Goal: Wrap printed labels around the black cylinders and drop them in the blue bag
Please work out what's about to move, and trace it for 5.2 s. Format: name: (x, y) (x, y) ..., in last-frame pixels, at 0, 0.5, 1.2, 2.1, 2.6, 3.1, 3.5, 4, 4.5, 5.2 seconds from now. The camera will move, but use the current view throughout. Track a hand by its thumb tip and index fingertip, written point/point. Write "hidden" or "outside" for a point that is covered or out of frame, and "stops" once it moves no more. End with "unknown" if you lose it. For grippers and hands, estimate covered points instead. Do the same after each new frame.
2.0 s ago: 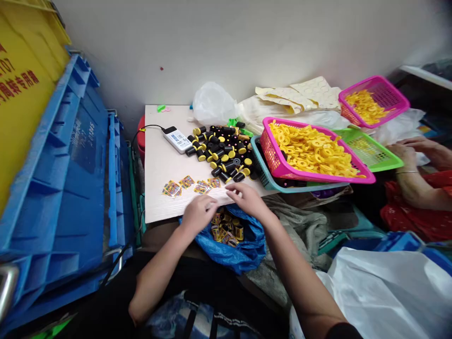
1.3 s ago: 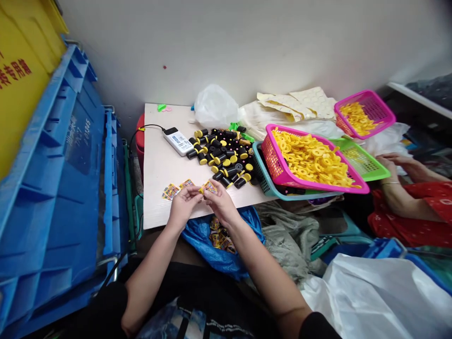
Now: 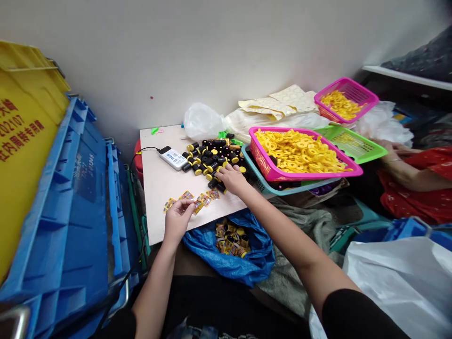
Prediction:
black cylinder with yellow cap: (220, 173) (223, 200) (224, 209) (229, 223) hidden hidden hidden hidden hidden hidden
yellow printed label: (198, 204) (206, 203) (211, 210) (224, 223) hidden hidden hidden hidden hidden hidden
black cylinder with yellow cap: hidden hidden hidden hidden (231, 185) (232, 194) (234, 217) (245, 214) (233, 216) (230, 222)
yellow printed label: (186, 196) (186, 196) (186, 196) (186, 196) (187, 197) (191, 193) (214, 216) (222, 217) (222, 216) (220, 221)
left hand: (195, 203)/(193, 202) (208, 208)/(206, 208) (225, 218)/(217, 205) (243, 236)/(236, 220) (193, 204)/(194, 201) (192, 196)/(186, 193) (221, 222)/(216, 195) (222, 218)/(220, 215) (229, 219)/(226, 211) (238, 229)/(232, 216)
right hand: (224, 177)/(217, 177) (225, 204)/(225, 196) (228, 214)/(227, 207) (245, 224)/(233, 216) (222, 193)/(223, 186) (234, 195)/(231, 191) (219, 220)/(219, 218) (245, 194)/(237, 205) (241, 204)/(231, 197) (251, 218)/(232, 198)

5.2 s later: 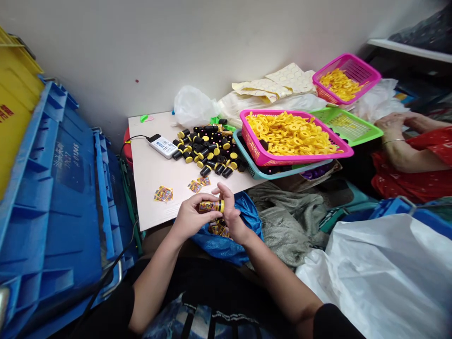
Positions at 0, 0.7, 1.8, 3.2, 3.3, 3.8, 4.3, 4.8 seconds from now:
black cylinder with yellow cap: (213, 206) (213, 216) hidden hidden hidden hidden hidden hidden
yellow printed label: (206, 206) (211, 216) hidden hidden hidden hidden hidden hidden
black cylinder with yellow cap: (227, 171) (227, 171) (222, 187) (211, 202) (210, 203) (210, 208) hidden hidden
yellow printed label: hidden hidden (177, 182) (204, 202) (203, 203) (207, 209) hidden hidden
black cylinder with yellow cap: hidden hidden (229, 171) (229, 171) (229, 171) (227, 171) (229, 179) (233, 190)
yellow printed label: (195, 186) (195, 186) (195, 186) (195, 186) (195, 186) (195, 186) (192, 186) (181, 194)
left hand: (221, 213)/(216, 201) (222, 219)/(219, 203) (179, 179)/(179, 176) (214, 206)/(211, 196) (215, 208)/(210, 198) (208, 209)/(209, 203) (208, 202)/(210, 197) (183, 195)/(184, 194)
right hand: (233, 201)/(217, 184) (223, 182)/(220, 182) (218, 187)/(219, 184) (220, 194)/(206, 193) (217, 197)/(208, 199) (227, 174)/(226, 169) (223, 181)/(225, 176) (226, 189)/(226, 188)

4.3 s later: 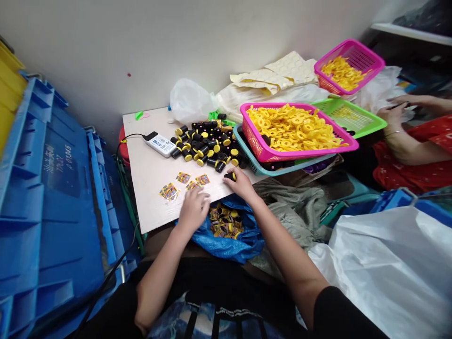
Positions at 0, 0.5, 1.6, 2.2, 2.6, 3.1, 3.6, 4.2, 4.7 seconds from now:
black cylinder with yellow cap: (230, 176) (235, 188) (233, 197) (231, 198) (227, 202) (218, 211) (217, 207) (205, 198) (225, 200)
yellow printed label: (192, 186) (181, 194) (208, 207) (208, 204) (211, 205) (210, 210) (214, 207) (204, 201) (218, 199)
left hand: (209, 201)/(211, 196) (184, 195)/(184, 194) (205, 202)/(204, 197) (205, 197)/(203, 195) (207, 199)/(207, 197) (222, 217)/(215, 203) (212, 215)/(218, 211) (212, 207)/(210, 197) (231, 207)/(227, 192)
right hand: (224, 178)/(226, 173) (228, 187)/(228, 186) (237, 198)/(233, 187) (236, 196)/(231, 189) (228, 203)/(224, 193) (223, 205)/(212, 205) (247, 179)/(236, 180) (211, 200)/(212, 194) (234, 195)/(223, 192)

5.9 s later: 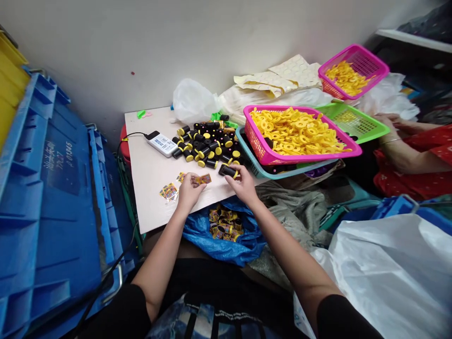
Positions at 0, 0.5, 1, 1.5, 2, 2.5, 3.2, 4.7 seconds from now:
black cylinder with yellow cap: (229, 171) (230, 208) (234, 208) (240, 203) (233, 202) (220, 213) hidden hidden
yellow printed label: (202, 179) (214, 207) (219, 205) (216, 204) (221, 205) (215, 214) hidden hidden
black cylinder with yellow cap: hidden hidden hidden hidden hidden hidden (221, 167) (239, 209)
yellow printed label: (182, 177) (182, 177) (182, 177) (182, 177) (182, 177) (182, 177) (182, 177) (219, 204)
left hand: (205, 185)/(202, 180) (215, 213)/(211, 216) (218, 208)/(214, 201) (214, 203)/(213, 201) (216, 205)/(216, 199) (227, 220)/(222, 206) (184, 180)/(183, 179) (215, 208)/(211, 204)
right hand: (227, 177)/(228, 168) (215, 213)/(214, 207) (219, 209)/(224, 212) (242, 192)/(237, 196) (234, 206)/(234, 191) (227, 209)/(210, 200) (216, 168)/(224, 161) (220, 209)/(225, 213)

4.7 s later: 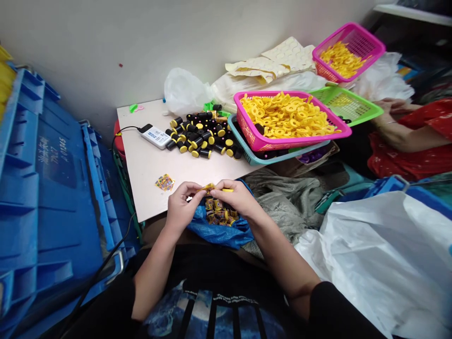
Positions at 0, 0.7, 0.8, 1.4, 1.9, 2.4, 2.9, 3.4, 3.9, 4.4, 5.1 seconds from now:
black cylinder with yellow cap: (227, 191) (221, 182) (221, 183) (206, 197) (212, 200) hidden hidden hidden hidden hidden hidden
yellow printed label: (208, 188) (205, 191) (205, 191) (199, 198) (202, 200) hidden hidden hidden hidden hidden hidden
black cylinder with yellow cap: hidden hidden hidden hidden hidden hidden (202, 154) (210, 167) (224, 179) (222, 183) (210, 180)
yellow printed label: hidden hidden hidden hidden hidden hidden (179, 181) (186, 168) (177, 177) stops
left hand: (205, 192)/(201, 189) (201, 188)/(200, 190) (201, 189)/(201, 190) (215, 202)/(212, 190) (211, 204)/(212, 195) (215, 216)/(214, 202) (177, 185)/(183, 181) (187, 167)/(182, 167) (184, 176)/(182, 170) (173, 177)/(173, 176) (175, 177)/(172, 174)
right hand: (208, 192)/(214, 196) (220, 187)/(219, 172) (220, 188)/(219, 174) (214, 191)/(204, 183) (227, 192)/(211, 189) (222, 186)/(218, 184) (201, 157)/(203, 151) (209, 171)/(211, 164) (222, 182)/(223, 176) (222, 185)/(222, 179) (211, 185)/(214, 176)

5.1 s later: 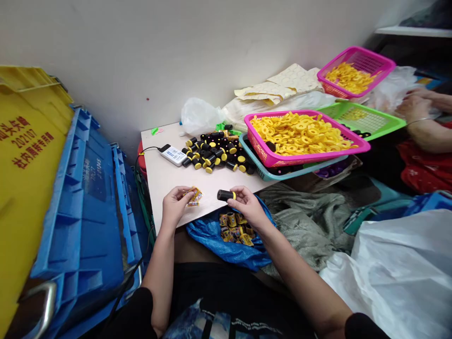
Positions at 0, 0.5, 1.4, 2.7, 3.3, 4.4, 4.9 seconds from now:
black cylinder with yellow cap: (226, 195) (221, 193) (220, 204) hidden hidden hidden hidden
yellow printed label: (194, 193) (207, 200) (208, 206) hidden hidden hidden hidden
black cylinder with yellow cap: hidden hidden hidden (215, 167) (234, 206) (238, 206) (237, 199)
yellow printed label: hidden hidden hidden (202, 205) (218, 201) (222, 205) (222, 207)
left hand: (194, 192)/(190, 189) (207, 197)/(206, 194) (221, 211)/(217, 198) (206, 217)/(206, 207) (220, 205)/(210, 197) (220, 205)/(216, 205) (219, 203)/(217, 203)
right hand: (227, 200)/(230, 191) (225, 198)/(224, 187) (229, 202)/(219, 195) (212, 169)/(213, 163) (226, 201)/(222, 205) (220, 208)/(229, 215) (240, 198)/(236, 188)

